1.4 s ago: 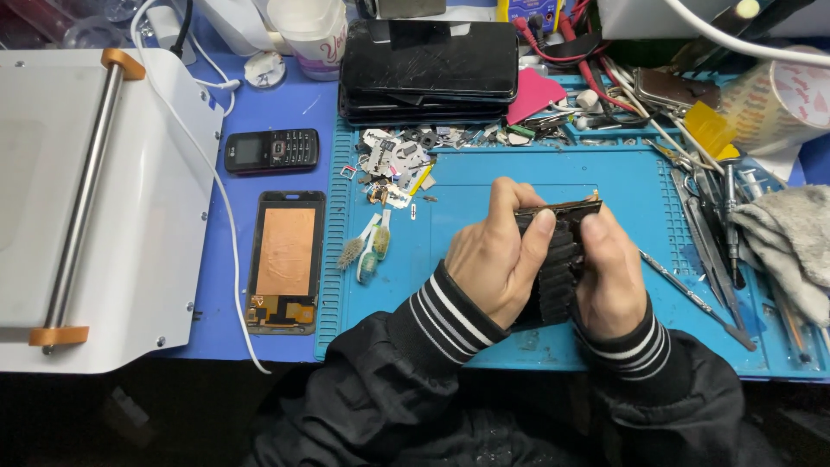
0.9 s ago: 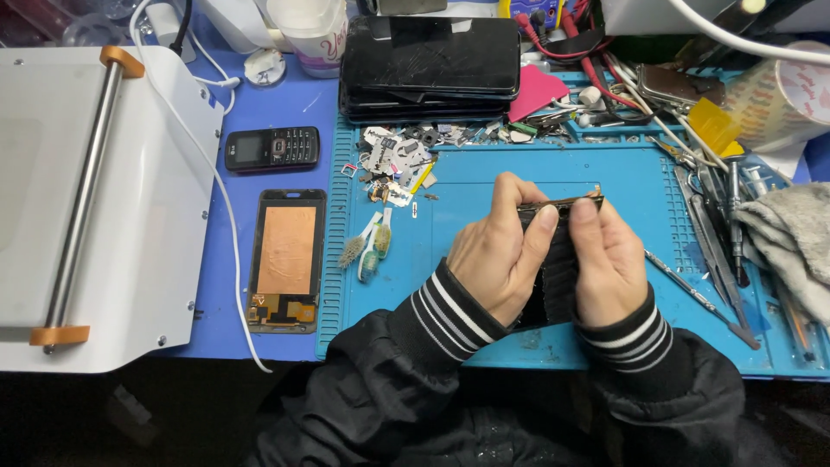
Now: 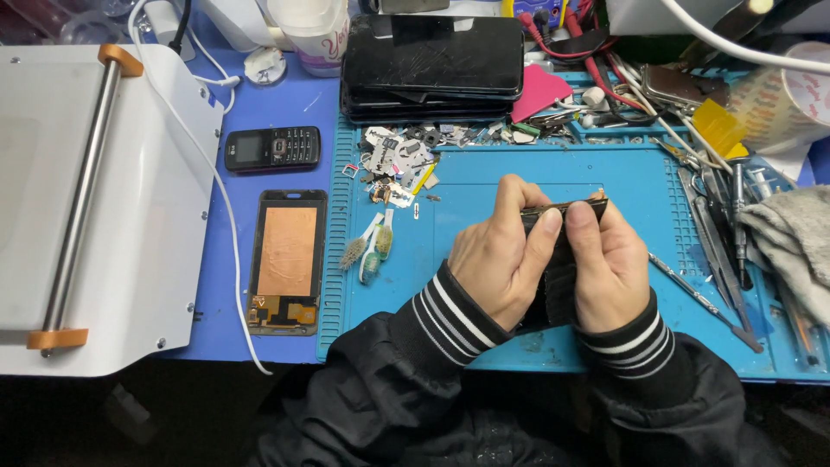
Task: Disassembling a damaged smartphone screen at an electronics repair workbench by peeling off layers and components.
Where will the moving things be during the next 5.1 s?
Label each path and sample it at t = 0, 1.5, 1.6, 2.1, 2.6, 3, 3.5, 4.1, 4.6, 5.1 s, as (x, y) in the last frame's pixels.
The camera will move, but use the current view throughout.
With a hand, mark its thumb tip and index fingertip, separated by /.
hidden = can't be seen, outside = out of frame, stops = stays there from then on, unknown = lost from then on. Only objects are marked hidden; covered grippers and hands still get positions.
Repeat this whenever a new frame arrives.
cracked black smartphone screen: (558, 265) (549, 271) (550, 268) (559, 270) (555, 270) (557, 273) (548, 268) (536, 269) stops
left hand: (552, 218)/(545, 212) (545, 210)/(538, 208) (545, 211)/(537, 207) (554, 215)/(539, 212) (551, 213)/(536, 211) (553, 215)/(539, 210) (549, 209)/(538, 208) (540, 205)/(529, 209) stops
right hand: (585, 210)/(560, 224) (566, 218)/(542, 209) (573, 218)/(546, 200) (582, 233)/(552, 217) (580, 219)/(544, 207) (575, 229)/(544, 205) (569, 215)/(549, 225) (569, 214)/(538, 230) (564, 224)/(528, 212) (558, 233)/(528, 207)

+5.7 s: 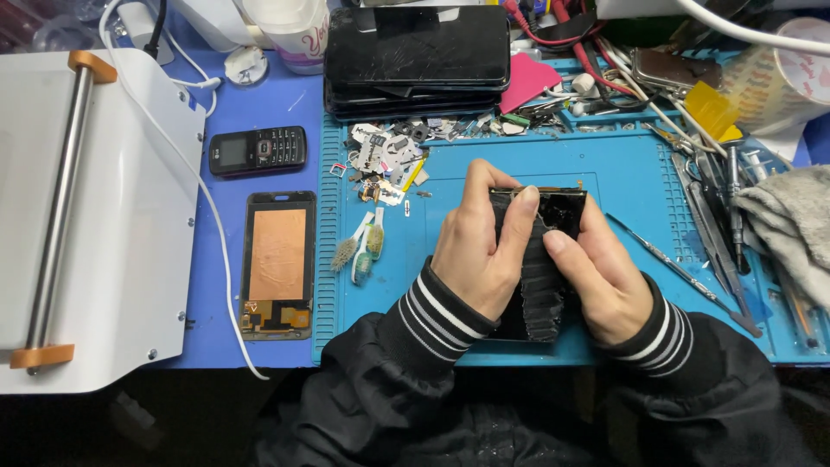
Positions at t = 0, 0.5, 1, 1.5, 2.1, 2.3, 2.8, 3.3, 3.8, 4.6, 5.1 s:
left hand: (533, 198)/(521, 198) (534, 198)/(521, 197) (535, 197)/(520, 196) (534, 205)/(515, 205) (532, 202)/(515, 196) (529, 199)/(513, 197) (527, 201)/(512, 198) (520, 200)/(511, 199) stops
right hand: (553, 235)/(528, 195) (568, 227)/(537, 203) (564, 225)/(538, 195) (565, 235)/(537, 212) (571, 218)/(527, 206) (553, 238)/(523, 207) (547, 242)/(517, 212) (547, 230)/(513, 207) (544, 239)/(514, 199) (542, 233)/(510, 204) (545, 240)/(514, 200)

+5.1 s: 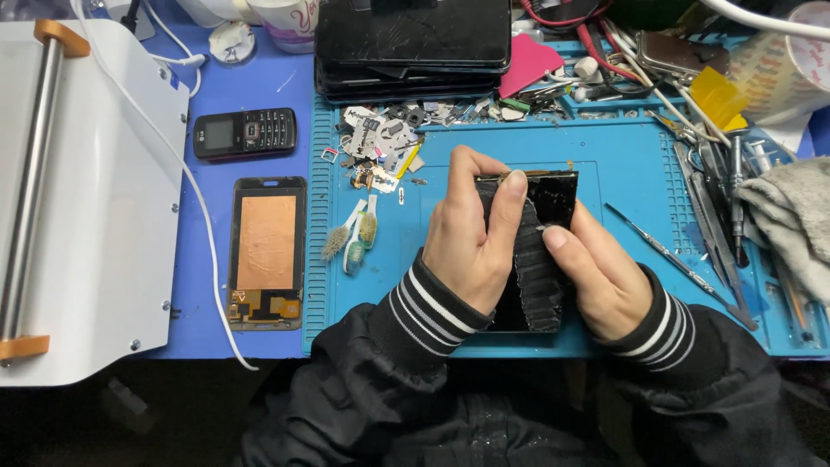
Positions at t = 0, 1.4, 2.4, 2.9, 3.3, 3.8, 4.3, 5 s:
cracked black smartphone screen: (524, 253) (521, 249) (529, 253) (524, 248) (520, 251) (517, 244) (516, 238) (512, 247)
left hand: (520, 182)/(510, 179) (516, 178)/(505, 178) (526, 181)/(508, 179) (524, 178)/(505, 177) (520, 180)/(503, 179) (510, 176)/(498, 180) stops
right hand: (548, 229)/(517, 186) (561, 222)/(548, 231) (577, 225)/(556, 237) (566, 232)/(547, 223) (558, 240)/(537, 220) (554, 219)/(551, 261) (565, 199)/(550, 250) (559, 225)/(544, 243)

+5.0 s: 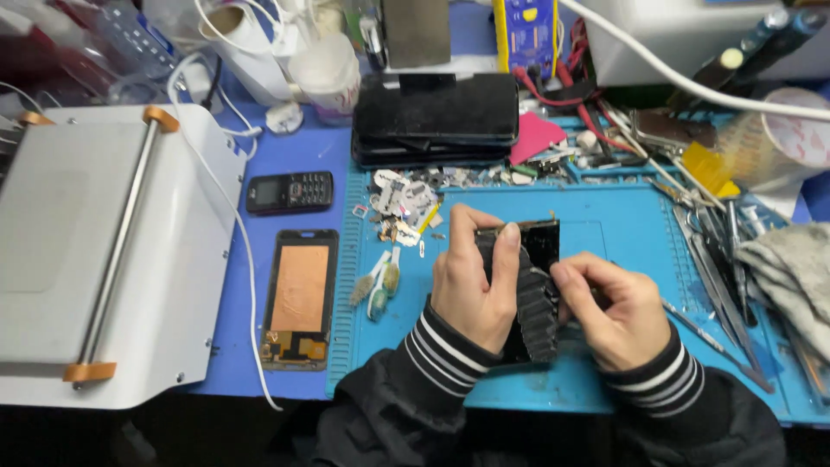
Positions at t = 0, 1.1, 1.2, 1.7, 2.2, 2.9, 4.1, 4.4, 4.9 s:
cracked black smartphone screen: (517, 293) (521, 294) (520, 295) (516, 289) (514, 287) (519, 291) (535, 302) (531, 303) (546, 298)
left hand: (513, 230)/(500, 233) (517, 232)/(500, 230) (515, 232)/(498, 230) (512, 229)/(497, 230) (506, 227)/(496, 230) (510, 232)/(497, 233) (531, 244)/(516, 239) (524, 238)/(509, 237) (540, 246)/(532, 236)
right hand: (561, 275)/(548, 292) (561, 283)/(548, 282) (564, 288)/(547, 275) (564, 293)/(545, 269) (557, 281)/(538, 274) (574, 286)/(550, 270) (575, 278)/(532, 267) (555, 296)/(527, 253) (570, 271)/(546, 254)

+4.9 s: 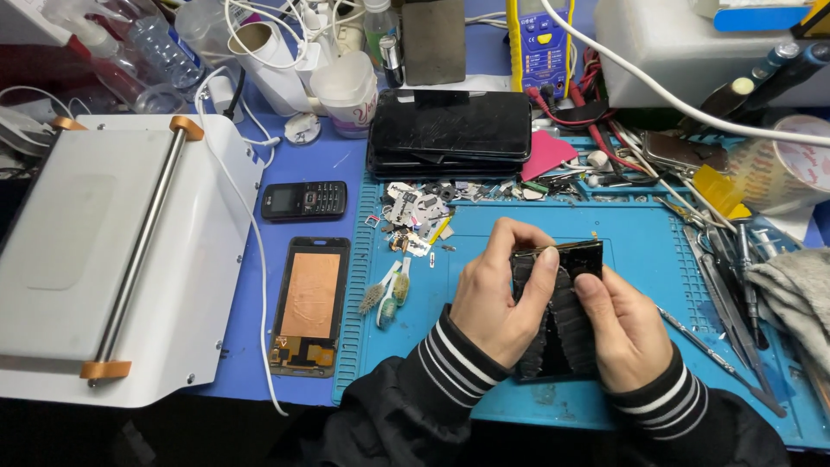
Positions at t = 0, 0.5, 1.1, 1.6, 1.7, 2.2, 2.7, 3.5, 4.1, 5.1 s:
cracked black smartphone screen: (556, 311) (573, 302) (560, 300) (557, 297) (552, 299) (549, 294) (550, 293) (553, 293) (550, 308) (560, 318)
left hand: (552, 259)/(543, 249) (570, 279)/(567, 252) (556, 268)/(556, 259) (553, 265)/(540, 250) (551, 264)/(539, 253) (547, 259)/(536, 259) (546, 258)/(534, 263) (540, 261)/(532, 250) (584, 291)/(537, 209) (548, 273)/(523, 216)
right hand: (580, 286)/(556, 268) (604, 272)/(575, 247) (579, 278)/(545, 262) (579, 281)/(542, 271) (567, 287)/(536, 260) (569, 288)/(539, 278) (579, 290)/(544, 275) (586, 291)/(551, 281) (581, 310)/(557, 307) (594, 303)/(566, 292)

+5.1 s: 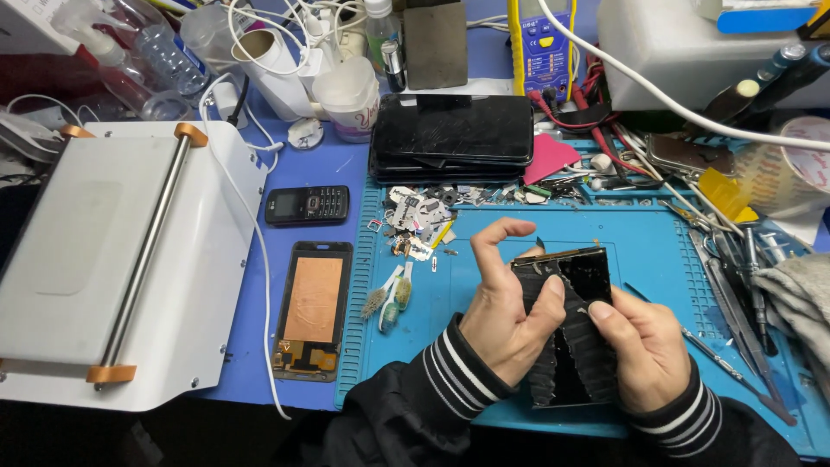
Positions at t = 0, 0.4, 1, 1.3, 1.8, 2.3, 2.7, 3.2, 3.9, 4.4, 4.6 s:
cracked black smartphone screen: (567, 328) (568, 330) (567, 333) (571, 331) (575, 332) (574, 340) (577, 339) (578, 342) (581, 338) (591, 328) (573, 330)
left hand: (553, 283)/(528, 225) (575, 288)/(558, 244) (576, 292)/(551, 242) (571, 299)/(541, 237) (565, 292)/(542, 243) (572, 298)/(548, 249) (576, 298)/(556, 247) (584, 288)/(561, 283) (588, 295)/(565, 271) (544, 252)/(555, 240) (596, 291)/(572, 258)
right hand: (601, 312)/(572, 300) (599, 320)/(574, 288) (598, 321)/(572, 296) (605, 318)/(578, 304) (612, 318)/(581, 289) (618, 322)/(579, 291) (614, 299)/(586, 274) (610, 301)/(587, 280) (614, 291)/(585, 290) (634, 274)/(604, 304) (608, 279)/(574, 314)

